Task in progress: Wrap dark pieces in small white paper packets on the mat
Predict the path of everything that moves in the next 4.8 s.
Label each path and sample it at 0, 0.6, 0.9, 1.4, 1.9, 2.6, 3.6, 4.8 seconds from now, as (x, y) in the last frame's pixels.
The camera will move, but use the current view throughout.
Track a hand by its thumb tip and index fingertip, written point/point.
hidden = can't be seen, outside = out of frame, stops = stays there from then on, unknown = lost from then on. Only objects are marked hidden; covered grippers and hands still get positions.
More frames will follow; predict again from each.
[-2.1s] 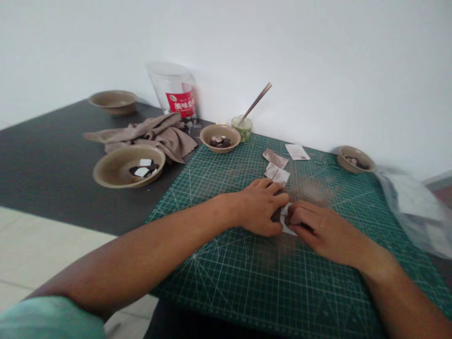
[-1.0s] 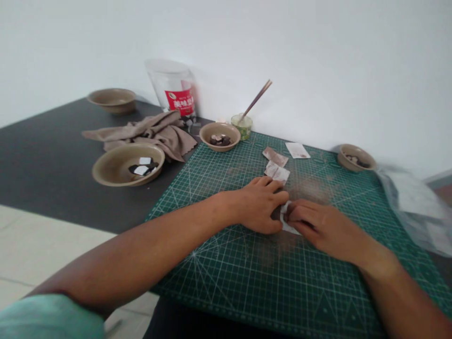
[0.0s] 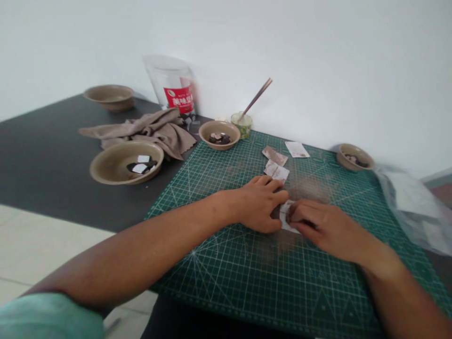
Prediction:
small dark piece: (290, 216) (296, 212) (286, 212) (283, 216) (293, 204) (293, 207) (292, 205) (289, 217)
right hand: (295, 219)/(295, 226) (296, 216)/(299, 223) (289, 221)/(288, 227) (291, 221)/(289, 226) (295, 211)/(295, 215) (294, 213)/(297, 217) (296, 212)/(297, 218) (294, 221)/(293, 228)

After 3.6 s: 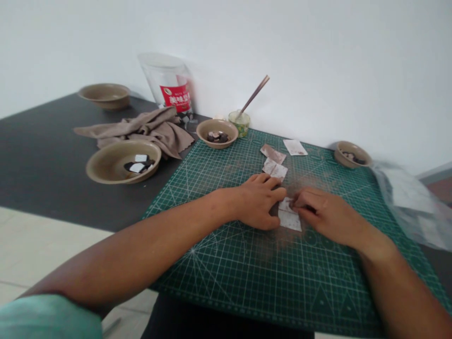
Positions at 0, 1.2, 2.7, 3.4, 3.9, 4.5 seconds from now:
small dark piece: (292, 204) (288, 216) (289, 205) (291, 207) (288, 215) (294, 205)
right hand: (295, 212)/(296, 217) (293, 221)/(292, 228) (295, 212)/(293, 214) (294, 213)/(295, 216) (292, 218)/(294, 224) (296, 211)/(298, 217)

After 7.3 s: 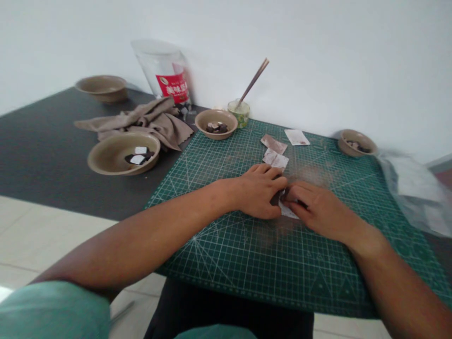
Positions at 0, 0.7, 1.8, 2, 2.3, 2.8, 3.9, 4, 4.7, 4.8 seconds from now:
small dark piece: (283, 197) (284, 197) (285, 202) (292, 201) (292, 195) (286, 196) (293, 194) (292, 203) (304, 176) (305, 174)
flat dark brown piece: (275, 199) (275, 199) (275, 199) (275, 199) (274, 199) (274, 199) (274, 198) (276, 199) (290, 174) (289, 174)
creased white paper packet: (287, 208) (285, 207) (285, 207) (288, 205) (288, 204) (288, 206) (288, 203) (289, 206) (295, 204) (295, 204)
left hand: (280, 210)/(282, 191) (280, 210)/(282, 191) (280, 210)/(282, 192) (280, 211)/(283, 191) (279, 211)/(283, 191) (279, 210)/(283, 191) (279, 209)/(282, 190) (279, 210)/(282, 191) (307, 184)/(298, 173) (305, 183)/(302, 173)
right hand: (293, 202)/(292, 206) (290, 204)/(290, 208) (291, 203)/(291, 207) (294, 204)/(296, 209) (294, 203)/(297, 207) (293, 201)/(293, 204) (295, 201)/(298, 205) (295, 205)/(298, 211) (310, 175)/(310, 178) (311, 174)/(310, 179)

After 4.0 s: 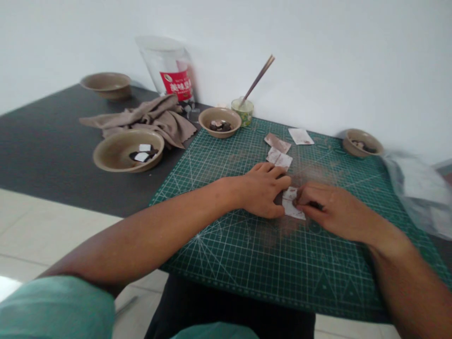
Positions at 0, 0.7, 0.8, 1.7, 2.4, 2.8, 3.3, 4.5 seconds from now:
small dark piece: (295, 202) (308, 175) (309, 174) (314, 182) (316, 188) (312, 183) (339, 173) (367, 168)
flat dark brown piece: (278, 199) (293, 173) (293, 173) (302, 178) (306, 176) (297, 177) (277, 161) (274, 162)
left hand: (282, 209)/(285, 190) (311, 183)/(302, 172) (309, 182)/(305, 173) (325, 196)/(313, 184) (331, 190)/(306, 190) (310, 162)/(311, 164) (284, 150)/(284, 153) (283, 153)/(281, 155)
right hand: (298, 204)/(301, 211) (314, 174)/(313, 178) (315, 173)/(314, 178) (316, 182)/(313, 179) (317, 190)/(310, 186) (317, 185)/(316, 180) (326, 171)/(325, 168) (356, 166)/(355, 167)

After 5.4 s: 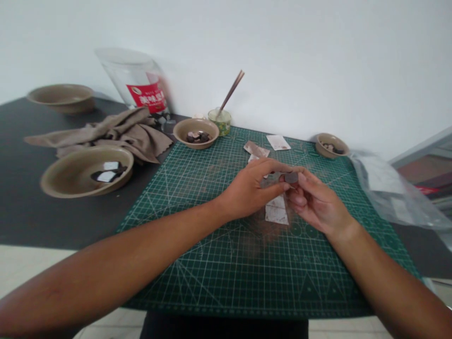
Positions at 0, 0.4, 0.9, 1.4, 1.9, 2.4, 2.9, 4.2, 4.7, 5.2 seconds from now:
left hand: (287, 187)/(292, 172) (287, 186)/(291, 175) (287, 189)/(288, 184) (287, 189)/(289, 180) (269, 182)/(286, 178) (270, 188)/(271, 199) (288, 188)/(292, 178) (290, 192)/(286, 184) (290, 190)/(299, 175) (296, 197)/(299, 186)
right hand: (298, 175)/(291, 177) (299, 175)/(290, 177) (286, 181)/(289, 187) (294, 176)/(290, 187) (299, 173)/(297, 175) (300, 174)/(297, 174) (295, 179)/(292, 173) (297, 174)/(283, 189) (300, 177)/(285, 175) (295, 187)/(286, 179)

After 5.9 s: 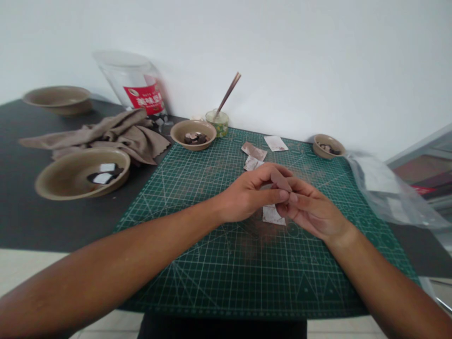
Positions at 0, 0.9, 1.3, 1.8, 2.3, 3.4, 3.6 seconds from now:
small dark piece: (287, 194) (282, 185) (283, 184) (282, 184) (280, 189) (280, 179) (278, 176)
flat dark brown piece: (272, 186) (271, 179) (271, 178) stops
left hand: (290, 198)/(287, 197) (287, 176)/(282, 179) (287, 188)/(285, 173) (285, 185)/(287, 174) (290, 183)/(283, 178) (280, 175)/(287, 172) (277, 172)/(284, 168)
right hand: (288, 197)/(280, 189) (283, 194)/(282, 180) (281, 193)/(280, 178) (280, 192)/(278, 178) (276, 196)/(273, 183) (285, 190)/(278, 170) (280, 196)/(272, 181)

